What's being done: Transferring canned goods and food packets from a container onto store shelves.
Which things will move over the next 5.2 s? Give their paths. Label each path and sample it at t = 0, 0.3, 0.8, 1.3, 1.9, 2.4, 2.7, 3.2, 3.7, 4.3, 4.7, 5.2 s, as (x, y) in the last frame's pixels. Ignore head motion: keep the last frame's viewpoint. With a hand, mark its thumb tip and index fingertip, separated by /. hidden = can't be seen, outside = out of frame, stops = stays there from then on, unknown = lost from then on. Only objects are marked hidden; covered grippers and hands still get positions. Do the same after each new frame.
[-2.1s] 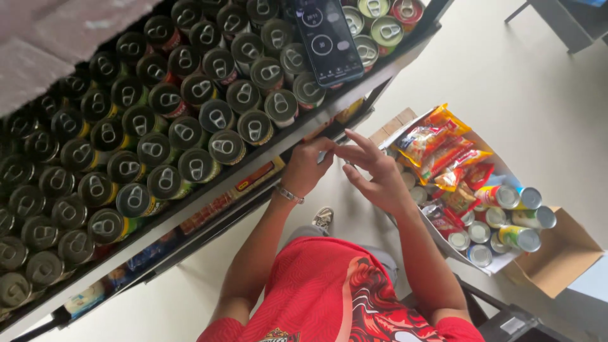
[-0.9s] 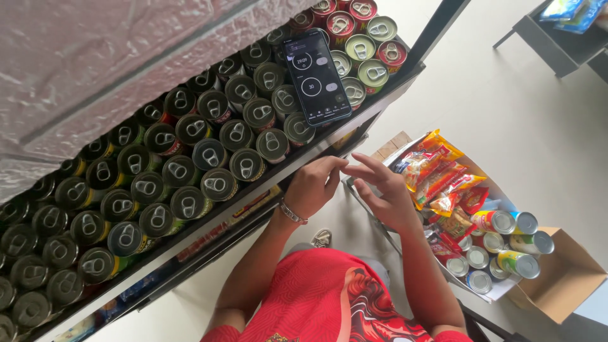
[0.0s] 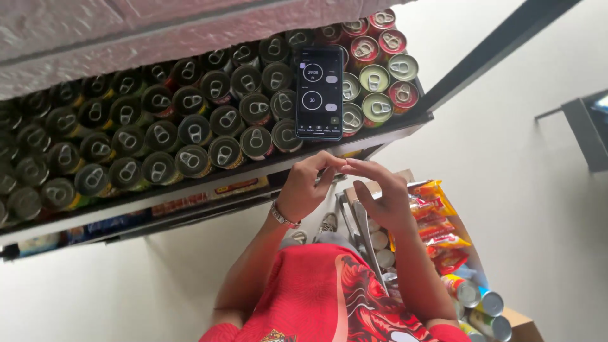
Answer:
red and yellow Alaska milk can: (461, 290) (461, 290) (461, 290) (461, 290) (461, 290) outside outside outside outside outside outside outside
left hand: (334, 166)/(340, 160) (334, 170)/(339, 166) (383, 161)/(388, 158) (467, 169)/(472, 171) (515, 223)/(525, 205) (512, 224)/(540, 219) (545, 246)/(591, 252) outside outside outside outside outside
right hand: (355, 183)/(350, 159) (357, 179)/(350, 161) (402, 177)/(401, 159) (474, 201)/(485, 189) (483, 272)/(473, 265) (468, 291)/(449, 279) (491, 312)/(481, 312) outside outside outside outside outside

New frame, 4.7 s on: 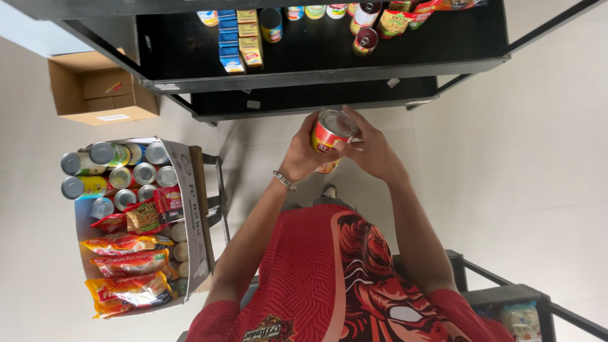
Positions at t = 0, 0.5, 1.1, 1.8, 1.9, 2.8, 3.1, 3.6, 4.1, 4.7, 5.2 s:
red and yellow Alaska milk can: (332, 140) (285, 141) (243, 130) (306, 103) (314, 102) (245, 109) (180, 86) (188, 53) outside outside outside
left hand: (342, 153)/(323, 113) (299, 170)/(282, 123) (268, 157)/(257, 122) (281, 108)/(275, 87) (291, 105)/(282, 84) (268, 136)/(239, 101) (222, 111)/(174, 81) (208, 57)/(172, 47) (202, 1)/outside (214, 5)/outside (199, 97)/(185, 96)
right hand: (336, 145)/(347, 107) (294, 133)/(311, 101) (291, 111)/(279, 98) (316, 101)/(319, 86) (323, 101)/(326, 86) (253, 130)/(253, 73) (198, 107)/(193, 59) (208, 72)/(200, 39) (216, 0)/outside (232, 1)/outside (204, 81)/(192, 68)

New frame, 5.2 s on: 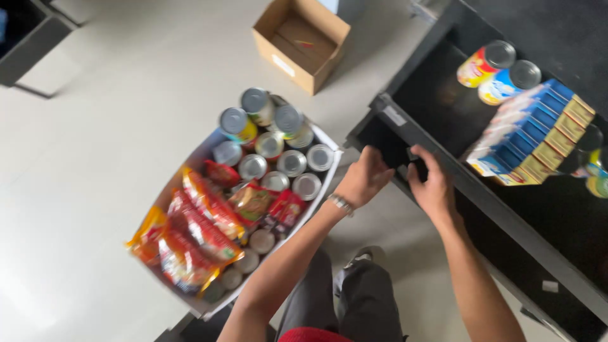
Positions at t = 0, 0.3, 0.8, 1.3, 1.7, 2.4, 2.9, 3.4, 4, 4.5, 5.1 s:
blue and yellow can: (237, 125) (237, 125) (227, 104) (264, 160) (402, 249) (521, 281) (530, 207) (508, 171) (503, 174) stops
left hand: (391, 174)/(378, 159) (278, 162)/(273, 152) (239, 116)/(218, 91) (272, 178)/(251, 146) (378, 261)/(392, 215) (496, 287)/(501, 247) (508, 184)/(528, 163) (491, 142)/(505, 126) (482, 148)/(491, 133) (475, 231)/(486, 217) (366, 219)/(367, 207)
right hand: (411, 166)/(416, 148) (327, 152)/(326, 132) (277, 157)/(278, 141) (275, 204)/(298, 166) (364, 259)/(398, 233) (485, 282)/(536, 264) (511, 210)/(551, 192) (493, 173)/(545, 164) (489, 176)/(534, 166) (498, 233)/(506, 224) (368, 280)/(368, 274)

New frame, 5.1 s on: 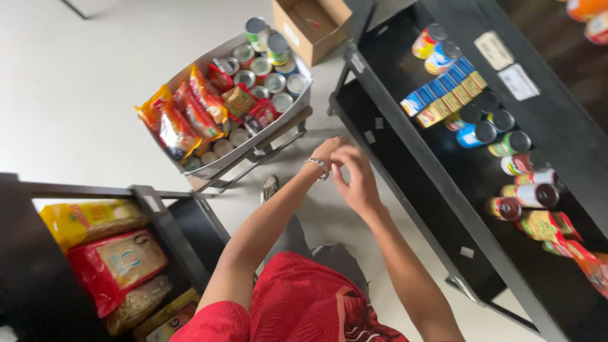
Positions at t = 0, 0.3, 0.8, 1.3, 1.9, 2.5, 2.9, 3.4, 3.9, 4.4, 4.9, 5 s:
green and yellow can: (277, 49) (277, 49) (295, 58) (295, 83) (359, 153) (395, 206) (400, 225) (456, 221) (484, 183) (474, 166) stops
left hand: (349, 155)/(352, 146) (306, 130)/(305, 124) (276, 106)/(277, 101) (281, 95)/(276, 84) (339, 167)/(350, 148) (370, 214)/(378, 195) (372, 237)/(385, 210) (432, 234)/(445, 205) (457, 171)/(486, 146) (457, 166)/(481, 141) (470, 167)/(481, 142) (471, 169)/(482, 142)
right hand: (335, 167)/(336, 156) (285, 126)/(288, 123) (296, 78)/(303, 39) (302, 73)/(308, 87) (360, 170)/(373, 143) (399, 219)/(414, 197) (395, 235)/(417, 213) (435, 227)/(476, 214) (473, 183)/(502, 179) (497, 162)/(497, 166) stops

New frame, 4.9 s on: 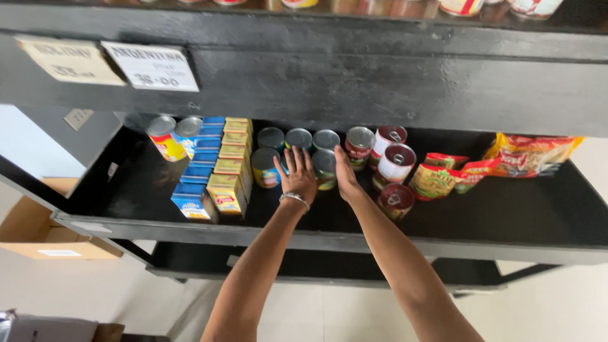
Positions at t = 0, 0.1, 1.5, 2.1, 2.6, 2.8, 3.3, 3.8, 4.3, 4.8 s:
green and yellow can: (324, 170) (325, 170) (294, 217) stops
green and yellow can: outside outside outside outside outside outside outside (289, 321) (329, 229) (333, 210)
left hand: (324, 178)/(302, 148) (325, 179)/(302, 148) outside outside outside outside outside (302, 334)/(282, 272) (296, 230)/(299, 194) (300, 222)/(309, 190)
right hand: (342, 149)/(341, 148) (343, 148)/(341, 150) outside outside outside outside outside (279, 335)/(307, 280) (321, 238)/(333, 212) (326, 219)/(342, 197)

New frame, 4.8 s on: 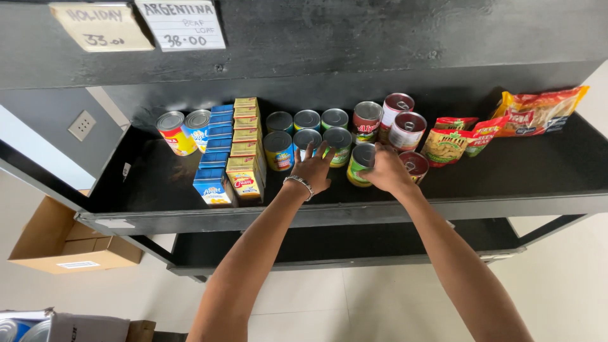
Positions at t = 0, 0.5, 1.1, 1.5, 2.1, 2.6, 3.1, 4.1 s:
green and yellow can: (363, 165) (363, 152) (348, 131) stops
left hand: (328, 183)/(334, 147) (327, 186)/(334, 149) (341, 264)/(333, 226) outside outside outside outside outside
right hand: (358, 174)/(372, 149) (359, 162)/(371, 136) (355, 251)/(350, 232) (209, 322)/(203, 299) outside outside outside outside

